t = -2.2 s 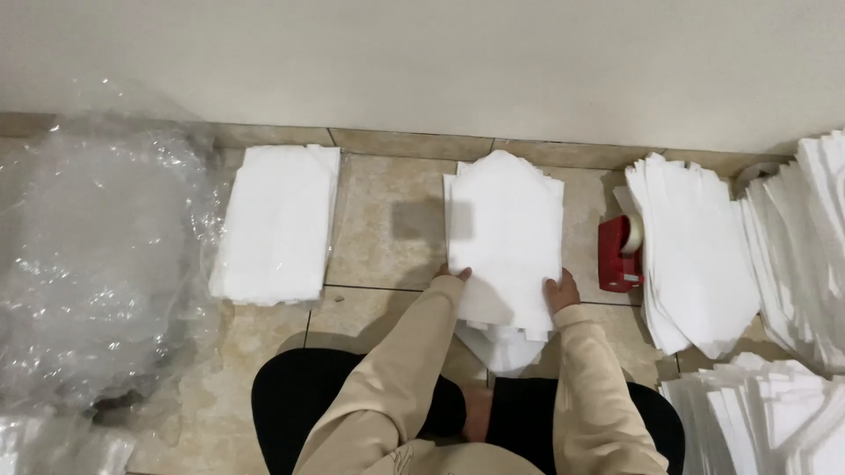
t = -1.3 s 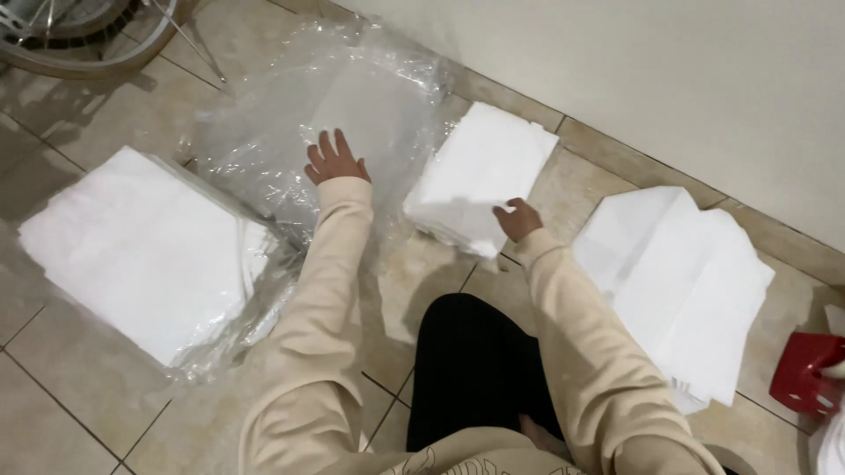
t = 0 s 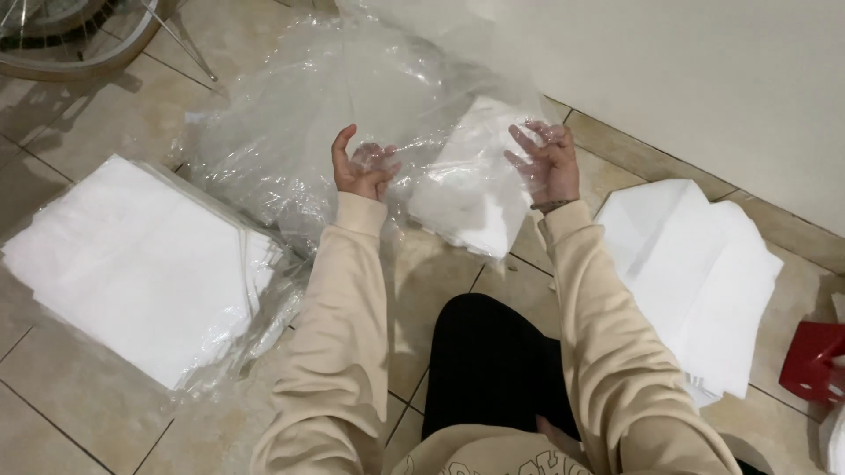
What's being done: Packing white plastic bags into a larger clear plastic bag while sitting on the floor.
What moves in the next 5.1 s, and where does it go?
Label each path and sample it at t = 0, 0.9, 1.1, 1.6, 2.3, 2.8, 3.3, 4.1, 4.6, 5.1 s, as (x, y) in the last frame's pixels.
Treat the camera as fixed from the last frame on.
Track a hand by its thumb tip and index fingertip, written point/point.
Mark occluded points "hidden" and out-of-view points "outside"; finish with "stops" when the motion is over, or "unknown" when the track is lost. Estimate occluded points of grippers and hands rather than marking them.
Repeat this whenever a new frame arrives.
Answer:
clear plastic bag: (442, 112) (555, 224) (569, 227) (569, 232) (557, 228) (569, 229) (584, 242) (580, 238) (585, 237) (593, 242)
left hand: (390, 174)/(351, 127) (499, 254)/(486, 239) (516, 266)/(517, 252) (526, 281)/(523, 259) (504, 270)/(535, 257) (528, 265)/(544, 257) (547, 298)/(559, 312) (530, 267)/(543, 266) (539, 263)/(504, 240) (502, 265)/(537, 253)
right hand: (535, 152)/(547, 141) (613, 300)/(618, 284) (628, 296)/(626, 293) (646, 308)/(628, 306) (625, 291)/(640, 273) (631, 311)/(634, 268) (666, 301)/(644, 295) (634, 295)/(643, 279) (638, 301)/(631, 281) (679, 293)/(676, 269)

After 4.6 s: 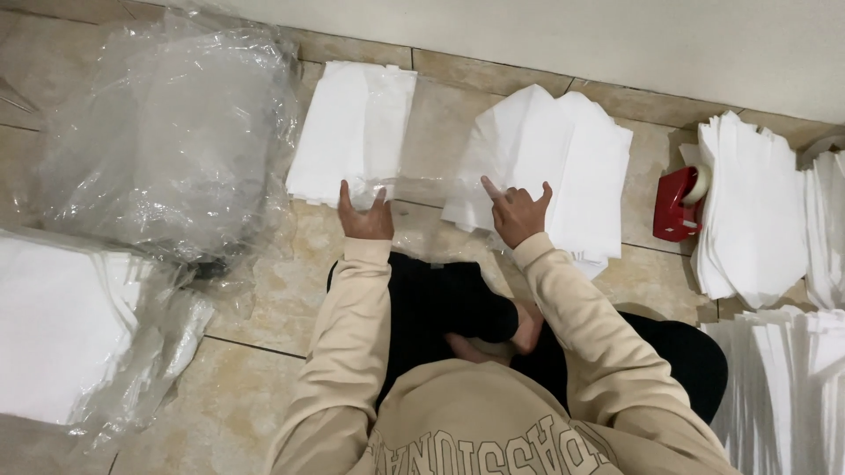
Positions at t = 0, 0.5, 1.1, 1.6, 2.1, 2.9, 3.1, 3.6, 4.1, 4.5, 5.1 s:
clear plastic bag: (425, 156) (435, 158) (426, 160) (429, 165) (424, 168) (413, 164) (405, 162) (396, 164) (388, 140) (413, 149) (413, 156)
left hand: (392, 193)/(346, 180) (362, 206)/(384, 183) (381, 210)/(389, 211) (411, 224)/(421, 233) (403, 213)/(386, 192) (376, 208)/(385, 199) (370, 215)/(367, 199) (364, 212)/(359, 207) (368, 212)/(357, 207) (375, 216)/(374, 190) (395, 215)/(397, 202)
right hand: (497, 200)/(482, 183) (528, 181)/(517, 160) (476, 215)/(498, 186) (449, 210)/(445, 204) (462, 203)/(458, 202) (499, 185)/(499, 161) (486, 193)/(480, 147) (456, 184)/(461, 163) (433, 164)/(439, 129) (463, 209)/(459, 207) (532, 217)/(565, 208)

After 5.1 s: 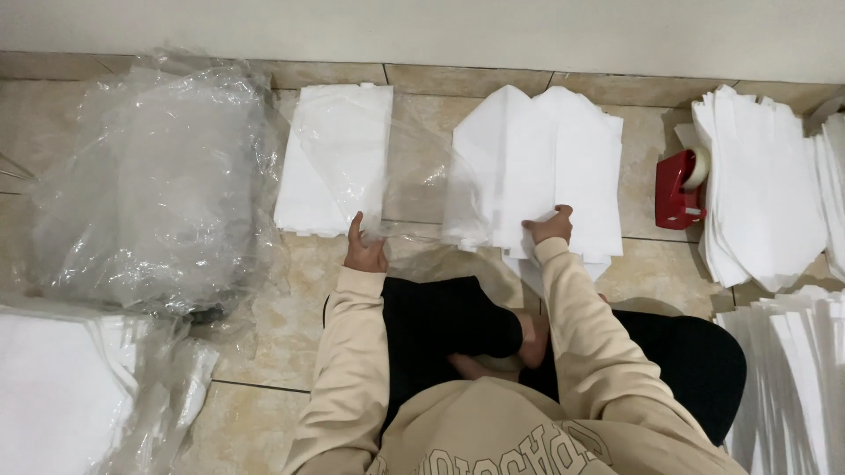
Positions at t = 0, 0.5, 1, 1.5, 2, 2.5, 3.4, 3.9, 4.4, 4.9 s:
clear plastic bag: (393, 178) (411, 181) (412, 190) (410, 183) (417, 194) (418, 201) (415, 177) (432, 174) (417, 182) (424, 206)
white bag with handles: (504, 172) (529, 179) (527, 182) (562, 155) (535, 186) (523, 192) (621, 228) (531, 257) (490, 236) (463, 237)
left hand: (382, 240)/(383, 227) (386, 241)/(388, 229) (374, 227)/(360, 199) (379, 228)/(364, 202) (384, 216)/(365, 183) (394, 242)/(398, 197) (395, 167)/(377, 166) (413, 178)/(385, 170) (415, 241)/(429, 219) (438, 268)/(461, 256)
right hand: (525, 223)/(558, 210) (585, 209)/(591, 199) (571, 213)/(581, 204) (608, 219)/(595, 208) (584, 224)/(603, 220) (551, 238)/(568, 238) (685, 305)/(685, 262) (606, 305)/(596, 269) (555, 268)/(550, 226) (508, 260)/(506, 230)

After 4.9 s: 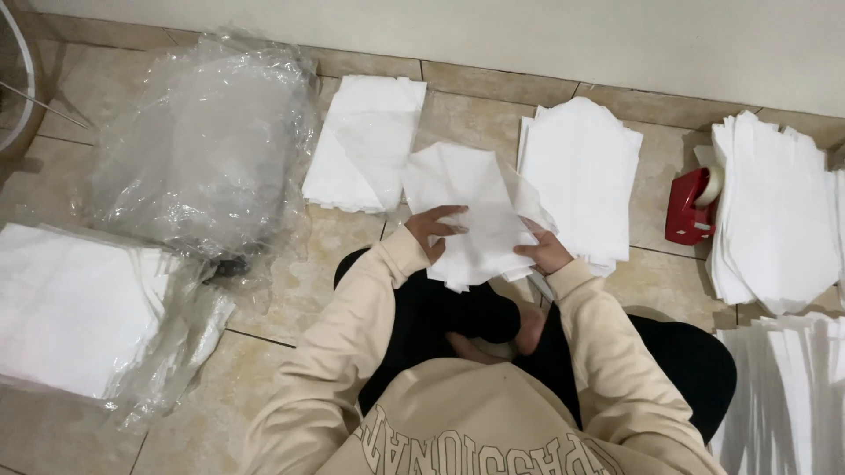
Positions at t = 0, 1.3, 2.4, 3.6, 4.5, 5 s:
clear plastic bag: (436, 178) (394, 200) (410, 216) (413, 164) (419, 157) (418, 154)
white bag with handles: (469, 214) (391, 197) (410, 212) (411, 160) (416, 153) (415, 151)
left hand: (442, 238)/(465, 228) (401, 273)/(415, 264) (369, 263)/(369, 250) (399, 225)/(401, 207) (409, 221)/(407, 195) (414, 227)/(404, 199)
right hand: (510, 246)/(512, 219) (463, 227)/(474, 202) (447, 232)/(480, 204) (464, 212)/(485, 182) (515, 227)/(517, 198) (606, 238)/(628, 244)

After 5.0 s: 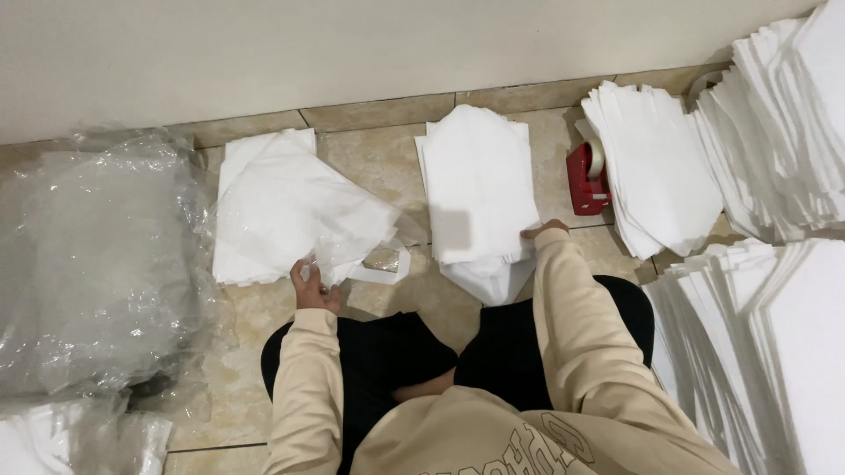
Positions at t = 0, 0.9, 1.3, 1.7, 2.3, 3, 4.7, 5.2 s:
clear plastic bag: (314, 214) (310, 215) (302, 218) (298, 220) (297, 210) (279, 225) (321, 232) (314, 235)
white bag with handles: (310, 211) (307, 212) (302, 216) (298, 217) (294, 208) (259, 220) hidden hidden
white bag with handles: (481, 185) (480, 179) (480, 178) (489, 228) (460, 312) (424, 281) (330, 233) (322, 234)
left hand: (333, 286)/(315, 261) (326, 280)/(316, 267) (323, 280)/(331, 268) (318, 271)/(327, 237) (321, 243)/(314, 209) (313, 245)/(303, 228) (339, 304)/(349, 280) (337, 299)/(348, 275)
right hand: (524, 233)/(546, 231) (548, 196)/(549, 205) (527, 215)/(538, 193) (561, 257)/(565, 242) (542, 336)/(530, 306) (506, 289)/(497, 279) (412, 248)/(427, 250) (371, 280)/(386, 281)

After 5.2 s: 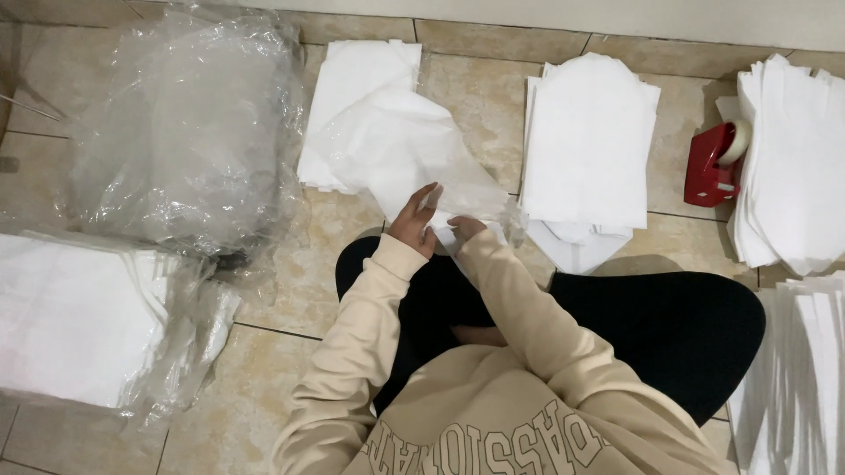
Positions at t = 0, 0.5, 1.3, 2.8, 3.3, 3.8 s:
clear plastic bag: (407, 158) (411, 164) (409, 160) (407, 150) (398, 144) (411, 141)
white bag with handles: (409, 161) (408, 164) (406, 160) (396, 148) (396, 143) (410, 138)
left hand: (426, 227)/(442, 205) (422, 243)/(441, 206) (416, 239)/(437, 192) (427, 228)/(430, 217) (432, 224)/(439, 210) (434, 217)/(433, 185)
right hand: (444, 219)/(455, 225) (444, 214)/(466, 215) (472, 241)/(463, 222) (436, 180)/(458, 192) (438, 192)/(467, 179) (443, 182)/(456, 182)

